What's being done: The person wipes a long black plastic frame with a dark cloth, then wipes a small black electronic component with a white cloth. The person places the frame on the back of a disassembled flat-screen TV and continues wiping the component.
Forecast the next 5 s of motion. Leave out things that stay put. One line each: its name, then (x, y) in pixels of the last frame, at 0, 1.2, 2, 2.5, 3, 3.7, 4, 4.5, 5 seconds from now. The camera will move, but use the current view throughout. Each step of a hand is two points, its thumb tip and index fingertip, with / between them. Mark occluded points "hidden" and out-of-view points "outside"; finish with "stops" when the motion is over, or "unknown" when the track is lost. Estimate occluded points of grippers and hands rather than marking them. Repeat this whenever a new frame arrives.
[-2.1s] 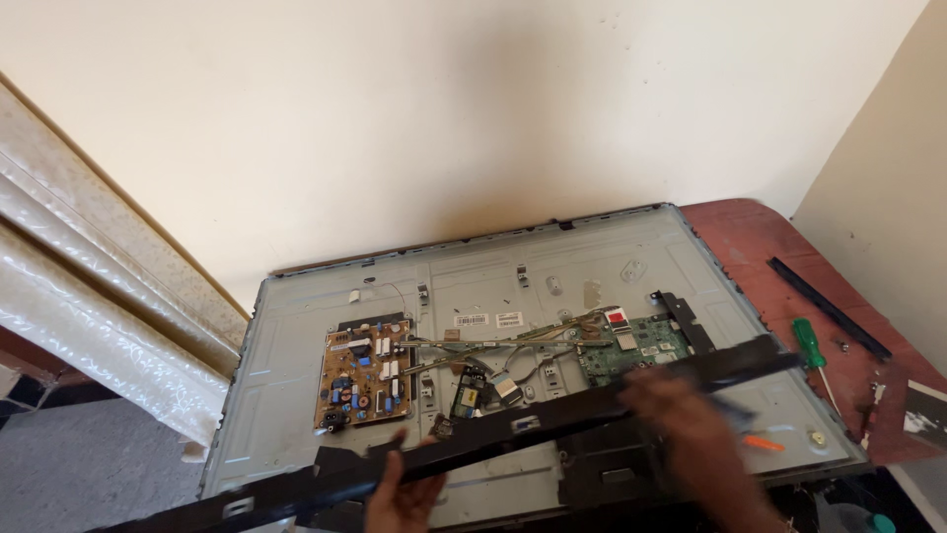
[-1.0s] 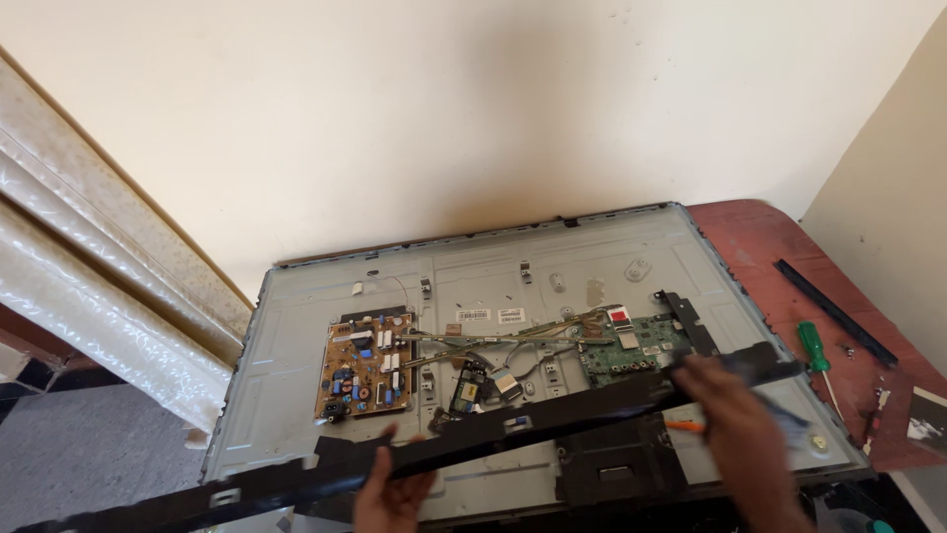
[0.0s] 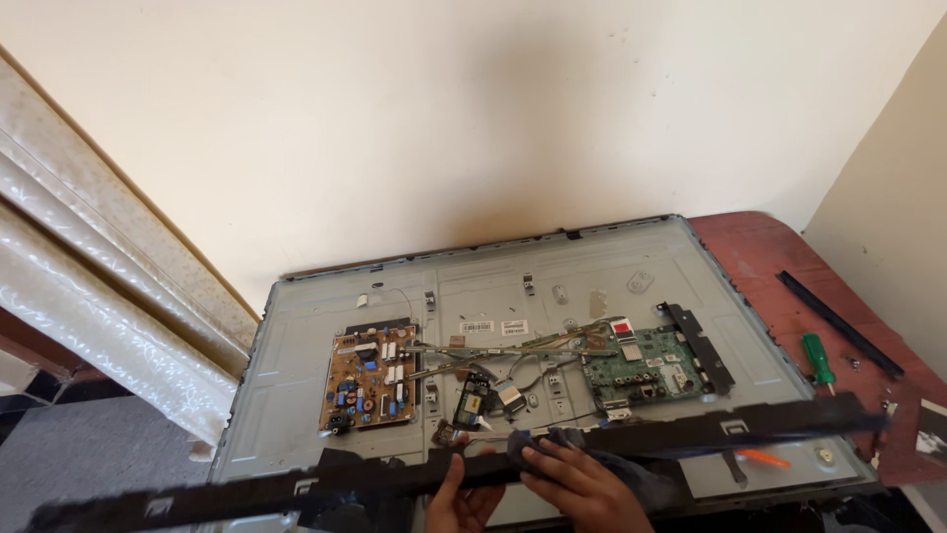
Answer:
long black plastic frame: (466, 471) (426, 471) (418, 481) (451, 482) (416, 483) (445, 476) (454, 472) (436, 473) (396, 483)
dark cloth: (621, 471) (718, 409) (715, 430) (623, 476) (664, 448) (613, 495) (560, 482) (649, 465) (694, 478)
left hand: (453, 455)/(462, 443) (399, 464)/(409, 450) (393, 472)/(404, 461) (435, 472)/(442, 460) (405, 476)/(401, 446) (436, 473)/(434, 453) (438, 469)/(438, 448) (423, 473)/(423, 454) (385, 484)/(384, 468)
right hand: (555, 496)/(531, 475) (713, 436)/(673, 403) (692, 450)/(645, 420) (572, 499)/(544, 478) (650, 451)/(650, 395) (631, 479)/(597, 443) (563, 496)/(538, 469) (662, 442)/(636, 410) (714, 432)/(696, 398)

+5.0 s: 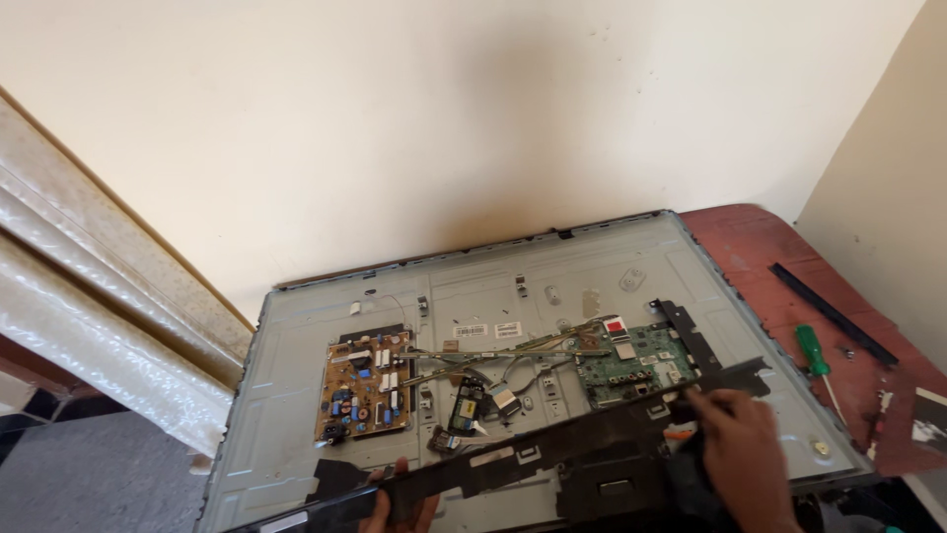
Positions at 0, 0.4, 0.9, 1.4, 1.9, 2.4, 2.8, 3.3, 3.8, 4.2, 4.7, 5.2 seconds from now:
long black plastic frame: (394, 492) (437, 486) (385, 506) (384, 502) (396, 503) (392, 494) (393, 490) (430, 480) (422, 495) (462, 477) (456, 478) (509, 473)
dark cloth: (690, 474) (583, 488) (766, 459) (759, 461) (769, 459) (764, 465) (752, 465) (643, 481) (677, 460) (555, 482) (620, 462) (562, 499)
left hand: (382, 493)/(381, 477) (426, 482)/(424, 464) (371, 503)/(370, 488) (367, 501)/(366, 484) (380, 501)/(380, 484) (375, 492)/(378, 476) (377, 488)/(377, 475) (418, 479)/(419, 463) (409, 494)/(410, 477) (455, 472)/(458, 455) (449, 473)/(449, 458) (488, 469)/(508, 454)
right hand: (707, 426)/(689, 393) (592, 470)/(572, 449) (778, 412)/(771, 387) (775, 413)/(769, 392) (777, 402)/(767, 386) (793, 412)/(783, 391) (772, 415)/(762, 390) (644, 433)/(630, 411) (684, 425)/(677, 395) (575, 476)/(549, 463) (641, 441)/(611, 420) (569, 480)/(545, 469)

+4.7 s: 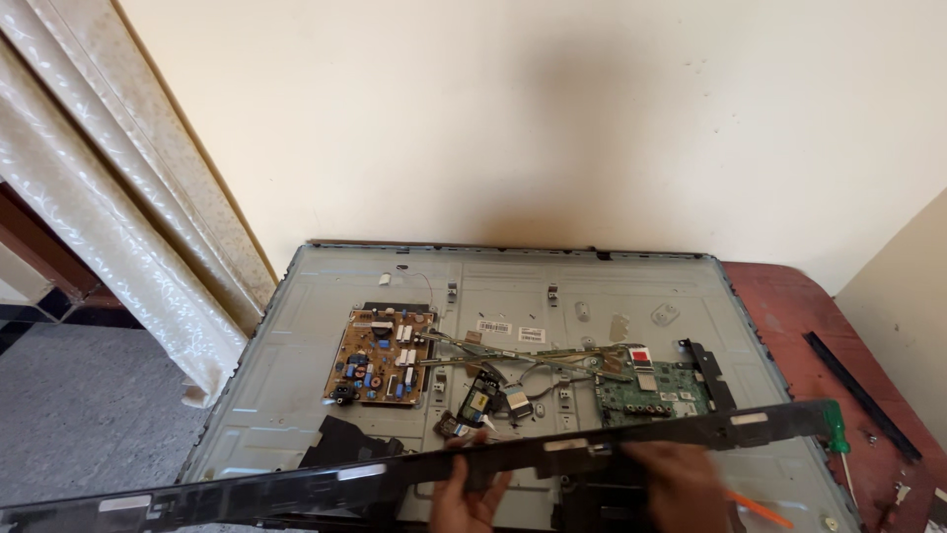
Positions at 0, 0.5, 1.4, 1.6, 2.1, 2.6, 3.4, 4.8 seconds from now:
long black plastic frame: (465, 462) (519, 470) (566, 444) (568, 438) (597, 452) (583, 445) (514, 326) (484, 244)
dark cloth: (633, 489) (568, 509) (584, 527) (591, 512) (584, 501) (624, 492) (694, 432) (573, 284)
left hand: (459, 455)/(461, 441) (497, 462)/(519, 452) (521, 434)/(571, 426) (523, 442)/(532, 414) (389, 425)/(400, 424) (395, 464)/(433, 440) (345, 356)/(379, 336) (374, 254)/(399, 252)
right hand: (660, 473)/(634, 445) (579, 493)/(557, 475) (574, 480)/(559, 445) (588, 473)/(573, 441) (601, 487)/(573, 460) (533, 488)/(509, 458) (698, 382)/(699, 337) (551, 253)/(554, 245)

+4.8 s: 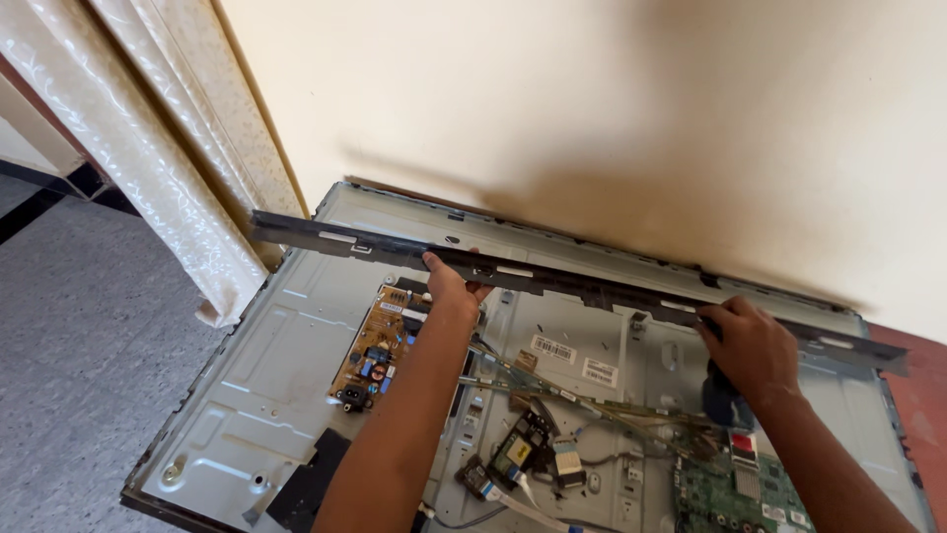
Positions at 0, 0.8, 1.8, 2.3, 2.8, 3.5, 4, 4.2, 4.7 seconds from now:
long black plastic frame: (595, 290) (598, 282) (678, 356) stops
dark cloth: (721, 388) (729, 399) outside outside outside outside outside outside outside
thin grey-backed circuit strip: (592, 404) (592, 404) (592, 404) (592, 404) (620, 444) outside outside outside outside
thin green circuit strip: (570, 406) (570, 406) (570, 406) (570, 406) (613, 456) outside outside outside outside
left hand: (425, 254)/(460, 254) (479, 258)/(463, 263) outside outside (643, 499)/(656, 496) outside outside outside outside
right hand: (695, 328)/(701, 314) (723, 332)/(732, 303) outside outside outside outside outside outside outside

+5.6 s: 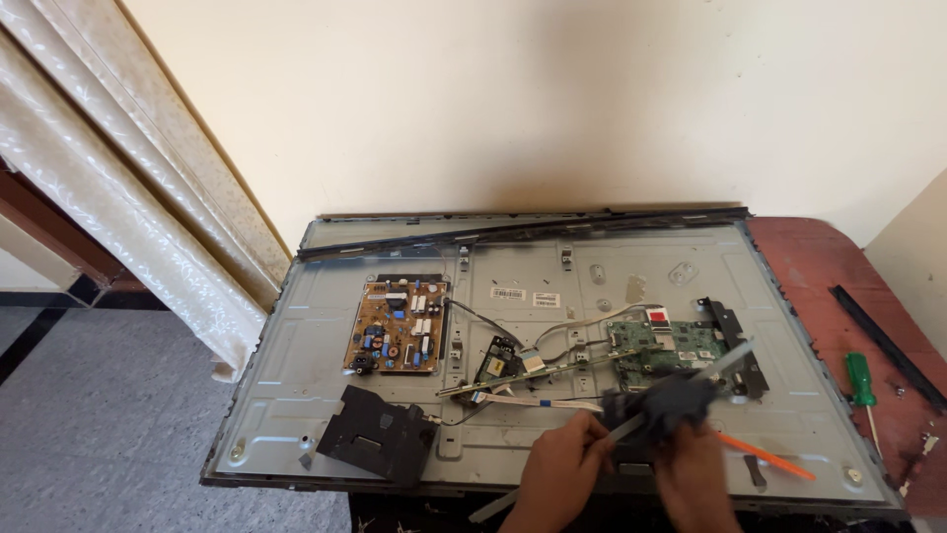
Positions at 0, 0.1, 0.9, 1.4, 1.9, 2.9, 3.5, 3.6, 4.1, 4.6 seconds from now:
dark cloth: (663, 409) (653, 413) (683, 411) (685, 431) (693, 416) (613, 453) (606, 452) (610, 454) (722, 456) (697, 449)
thin grey-backed circuit strip: (621, 429) (619, 428) (623, 439) (596, 425) (596, 456) (618, 431) (600, 421) (598, 423) (609, 436) (603, 424)
left hand: (607, 439)/(597, 443) (605, 438)/(595, 442) (604, 450)/(594, 454) (577, 436)/(570, 441) (587, 458)/(580, 463) (593, 443)/(588, 446) (585, 431)/(579, 438) (581, 432)/(575, 439) (589, 451)/(585, 453) (631, 421)/(630, 385)
right hand: (660, 433)/(658, 417) (655, 455)/(648, 427) (676, 432)/(677, 409) (695, 418)/(695, 404) (713, 438)/(700, 377) (650, 482)/(618, 426) (637, 482)/(613, 417) (645, 472)/(625, 418) (733, 394)/(718, 383) (700, 396)/(688, 390)

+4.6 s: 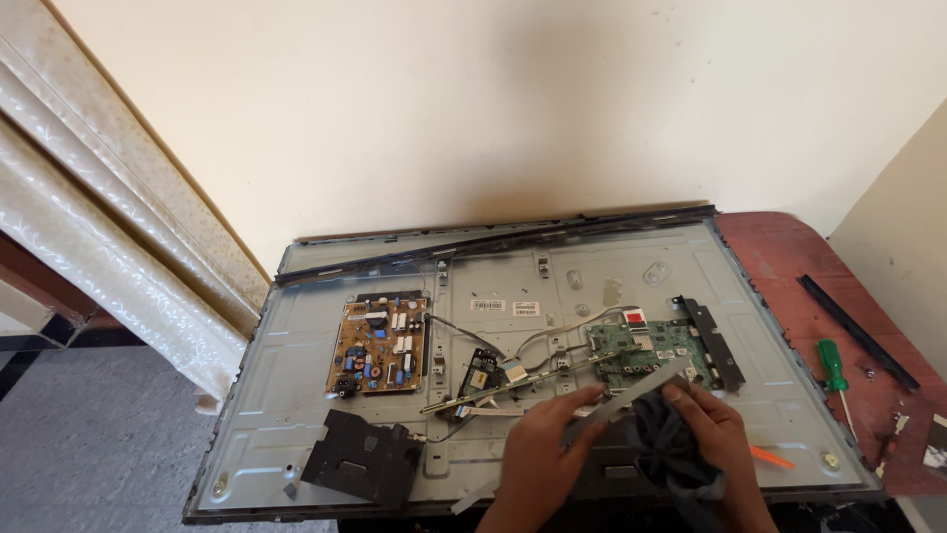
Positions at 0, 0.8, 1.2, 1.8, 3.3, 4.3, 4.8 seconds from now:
dark cloth: (673, 447) (652, 444) (641, 445) (645, 447) (607, 472) (596, 471) (584, 424)
thin grey-backed circuit strip: (577, 429) (531, 440) (538, 441) (532, 427) (587, 437) (582, 434) (588, 429)
left hand: (601, 425)/(598, 389) (602, 400)/(613, 379) (593, 391)/(602, 373) (592, 384)/(593, 361) (608, 380)/(595, 357) (598, 371)/(592, 350) (571, 360)/(567, 348)
right hand: (673, 394)/(661, 389) (652, 389)/(635, 389) (642, 379)/(623, 379) (629, 387)/(643, 378) (601, 411)/(604, 393) (588, 416)/(594, 410) (577, 410)/(591, 359)

